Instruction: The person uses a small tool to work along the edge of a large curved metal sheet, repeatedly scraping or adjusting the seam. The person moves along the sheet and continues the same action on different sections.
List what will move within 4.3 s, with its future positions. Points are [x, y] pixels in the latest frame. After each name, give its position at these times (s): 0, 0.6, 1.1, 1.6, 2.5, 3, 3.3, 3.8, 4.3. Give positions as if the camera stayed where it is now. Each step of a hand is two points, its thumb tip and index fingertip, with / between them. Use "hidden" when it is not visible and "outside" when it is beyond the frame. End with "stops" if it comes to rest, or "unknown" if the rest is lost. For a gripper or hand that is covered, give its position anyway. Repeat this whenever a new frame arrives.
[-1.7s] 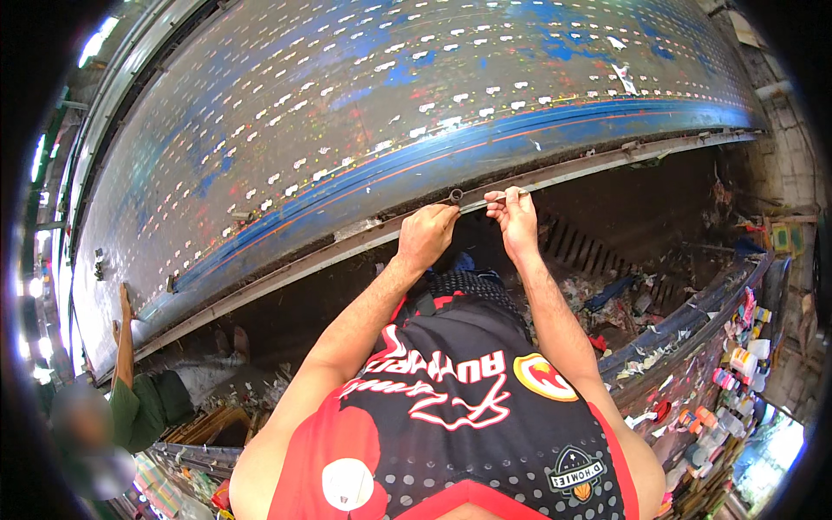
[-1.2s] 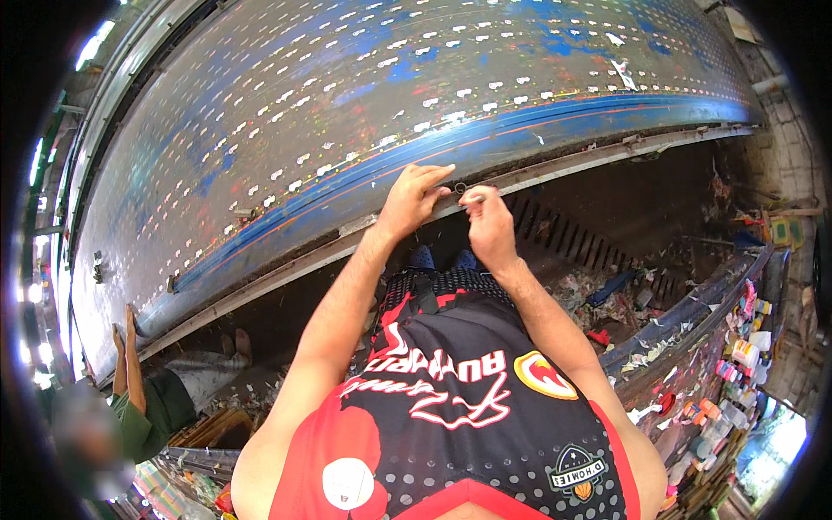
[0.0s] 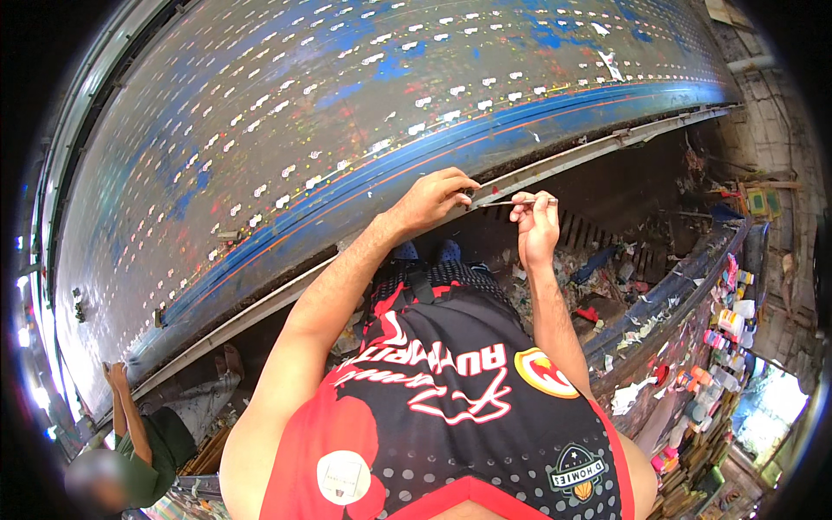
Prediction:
small metal wrench: [510, 203] [503, 194] [461, 224] [530, 201] [632, 142] [619, 138] stops
cylindrical metal stop clamp: [464, 192] [464, 192] [463, 190] [423, 115] [435, 121] stops
left hand: [467, 200]/[477, 185] [467, 192]/[476, 181] [459, 190]/[468, 178] [417, 129]/[430, 111] [593, 169]/[595, 161] [607, 154]/[607, 144] [610, 150]/[608, 138] stops
right hand: [545, 196]/[533, 196] [527, 189]/[517, 189] [463, 223]/[460, 221] [559, 194]/[551, 189] [643, 138]/[636, 138] [633, 129]/[625, 132] stops

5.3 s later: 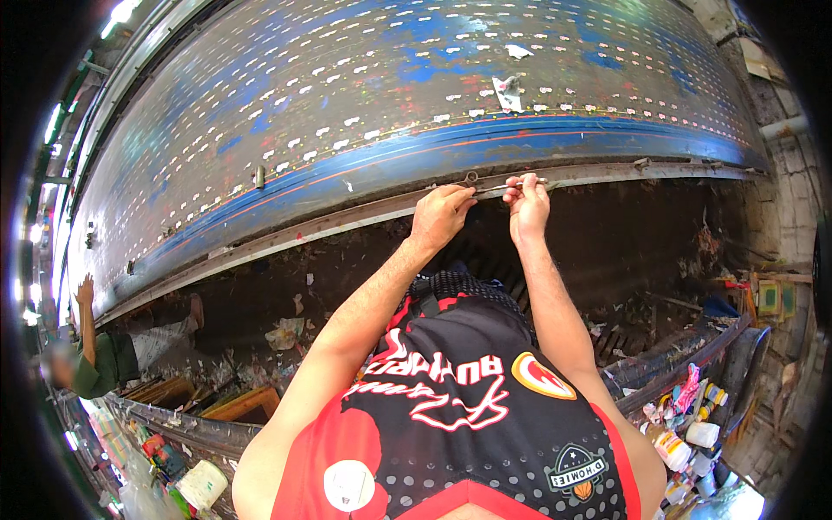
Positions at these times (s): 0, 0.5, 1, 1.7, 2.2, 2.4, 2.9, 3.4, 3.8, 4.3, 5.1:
small metal wrench: [507, 186] [506, 191] [505, 190] [456, 218] [489, 228] [508, 200] [504, 192] [505, 193] [463, 216] [523, 188] [514, 198]
left hand: [473, 203]/[472, 191] [475, 201]/[472, 193] [475, 201]/[472, 196] [446, 190]/[449, 165] [468, 188]/[475, 176] [467, 188]/[475, 173] [470, 189]/[478, 174] [471, 187]/[479, 175] [471, 189]/[479, 176] [471, 194]/[481, 183] [479, 193]/[486, 183]
right hand: [534, 173]/[521, 177] [531, 178]/[519, 181] [526, 176]/[509, 183] [454, 219]/[454, 214] [492, 223]/[488, 226] [537, 195]/[521, 198] [537, 181]/[522, 184] [532, 180]/[516, 184] [460, 218]/[462, 216] [545, 176]/[531, 186] [542, 188]/[527, 194]

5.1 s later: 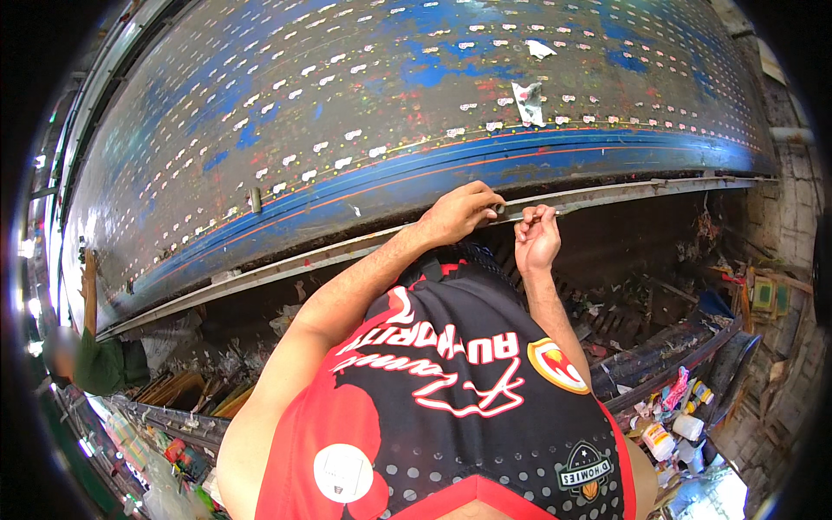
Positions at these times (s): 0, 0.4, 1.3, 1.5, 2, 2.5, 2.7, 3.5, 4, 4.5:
small metal wrench: [528, 216] [504, 224] [495, 205] [518, 212] [614, 189] [688, 218] [683, 217] [659, 189] [655, 191] [666, 194]
cylindrical metal stop clamp: [498, 208] [490, 207] [435, 138] stops
larger stained white paper scrap: [528, 104] [528, 104] [528, 104] [528, 104] [530, 103] [524, 57] [524, 70] hidden hidden hidden
left hand: [494, 215]/[501, 203] [492, 215]/[505, 203] [446, 144]/[445, 129] [446, 137]/[445, 124] [520, 124]/[510, 91] [517, 51]/[507, 43] [515, 64]/[503, 60] [627, 223]/[618, 208] [643, 200]/[642, 190] [642, 183]/[650, 175]
right hand: [557, 207]/[542, 213] [497, 226]/[496, 232] [494, 199]/[489, 208] [517, 204]/[507, 212] [630, 180]/[614, 185] [704, 211]/[693, 214] [700, 208]/[689, 211] [678, 183]/[669, 184] [673, 184]/[663, 186] [673, 187]/[663, 192]

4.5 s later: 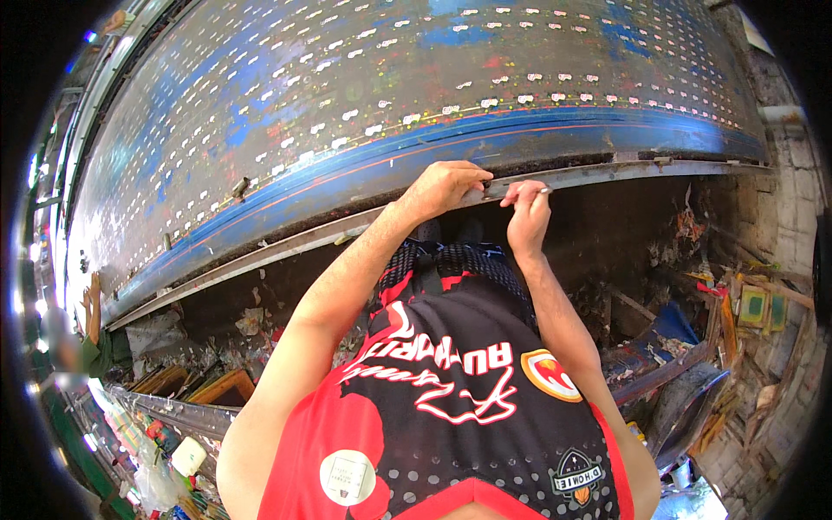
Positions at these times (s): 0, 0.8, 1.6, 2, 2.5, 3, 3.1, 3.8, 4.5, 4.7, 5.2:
small metal wrench: [515, 194] [531, 195] [452, 240] [533, 196] [514, 197] [534, 197] [527, 198] [487, 224] [527, 193] [523, 190] [499, 208]
right hand: [524, 183]/[512, 191] [566, 185]/[546, 192] [444, 243]/[457, 238] [564, 189]/[545, 196] [517, 195]/[509, 204] [575, 193]/[553, 198] [569, 192]/[548, 196] [479, 215]/[489, 220] [558, 183]/[538, 192] [555, 178]/[535, 188] [490, 208]/[495, 212]

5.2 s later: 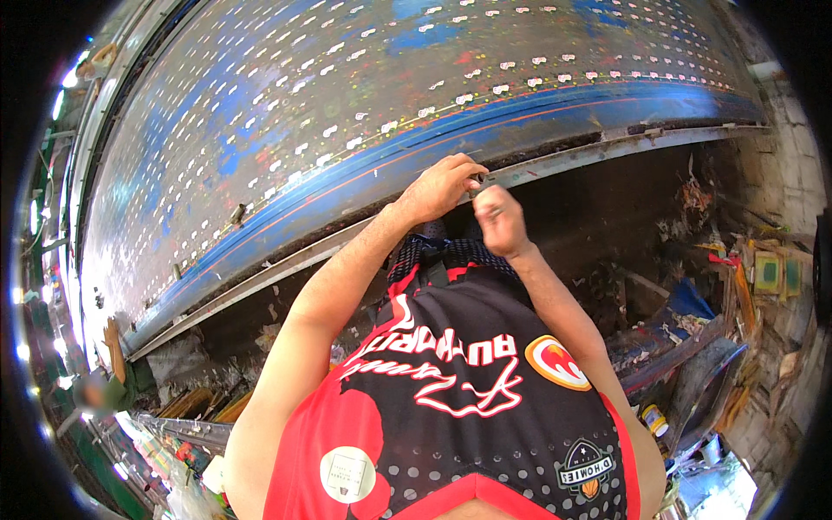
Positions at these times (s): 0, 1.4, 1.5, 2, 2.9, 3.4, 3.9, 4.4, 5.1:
small metal wrench: [486, 205] [499, 234] [517, 225] [609, 185] [658, 145] [655, 147] [635, 161] [667, 148] [669, 151]
cylindrical metal stop clamp: [476, 178] [461, 150] [445, 132] [429, 131] [427, 124] stops
left hand: [473, 184]/[482, 171] [465, 165]/[470, 149] [447, 136]/[451, 121] [444, 135]/[440, 124] [630, 138]/[637, 129] stops
right hand: [476, 207]/[483, 210] [473, 238]/[484, 239] [509, 218]/[510, 224] [654, 188]/[632, 189] [678, 135]/[666, 141] [676, 138]/[665, 143] [632, 159]/[639, 160] [685, 141]/[674, 149] [681, 144]/[669, 151]

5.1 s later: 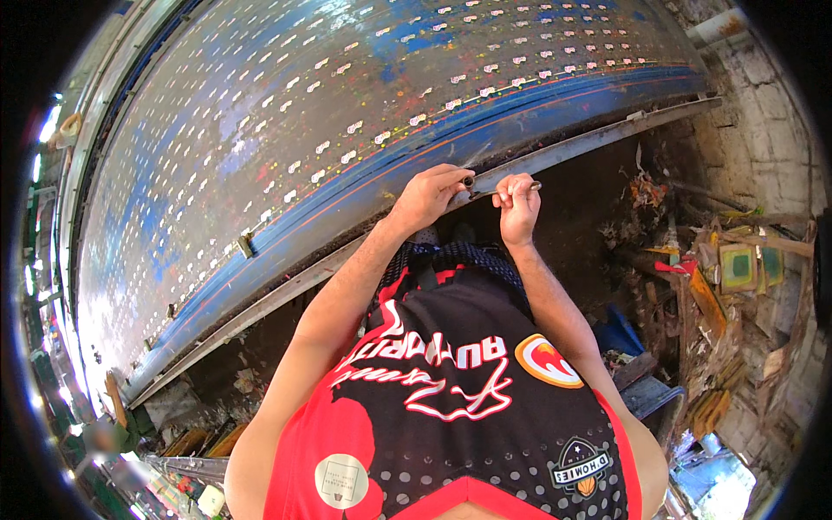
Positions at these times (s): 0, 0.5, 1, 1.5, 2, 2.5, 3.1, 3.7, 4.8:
small metal wrench: [507, 191] [501, 190] [455, 219] [504, 227] [568, 198] [653, 154] [646, 131] stops
cylindrical metal stop clamp: [467, 181] [467, 181] [467, 181] [445, 159] [398, 134] [410, 127] stops
left hand: [458, 186]/[471, 173] [459, 187]/[471, 173] [460, 185]/[474, 173] [439, 165]/[449, 149] [408, 159]/[402, 141] [522, 135]/[516, 130] [626, 130]/[629, 115] [625, 129]/[627, 117] [617, 125]/[627, 115]
right hand: [523, 177]/[511, 190] [492, 180]/[486, 188] [428, 252]/[442, 247] [483, 219]/[495, 221] [601, 188]/[583, 194] [684, 157]/[669, 157] [664, 121]/[653, 128] [656, 123]/[646, 129] [660, 121]/[653, 127]

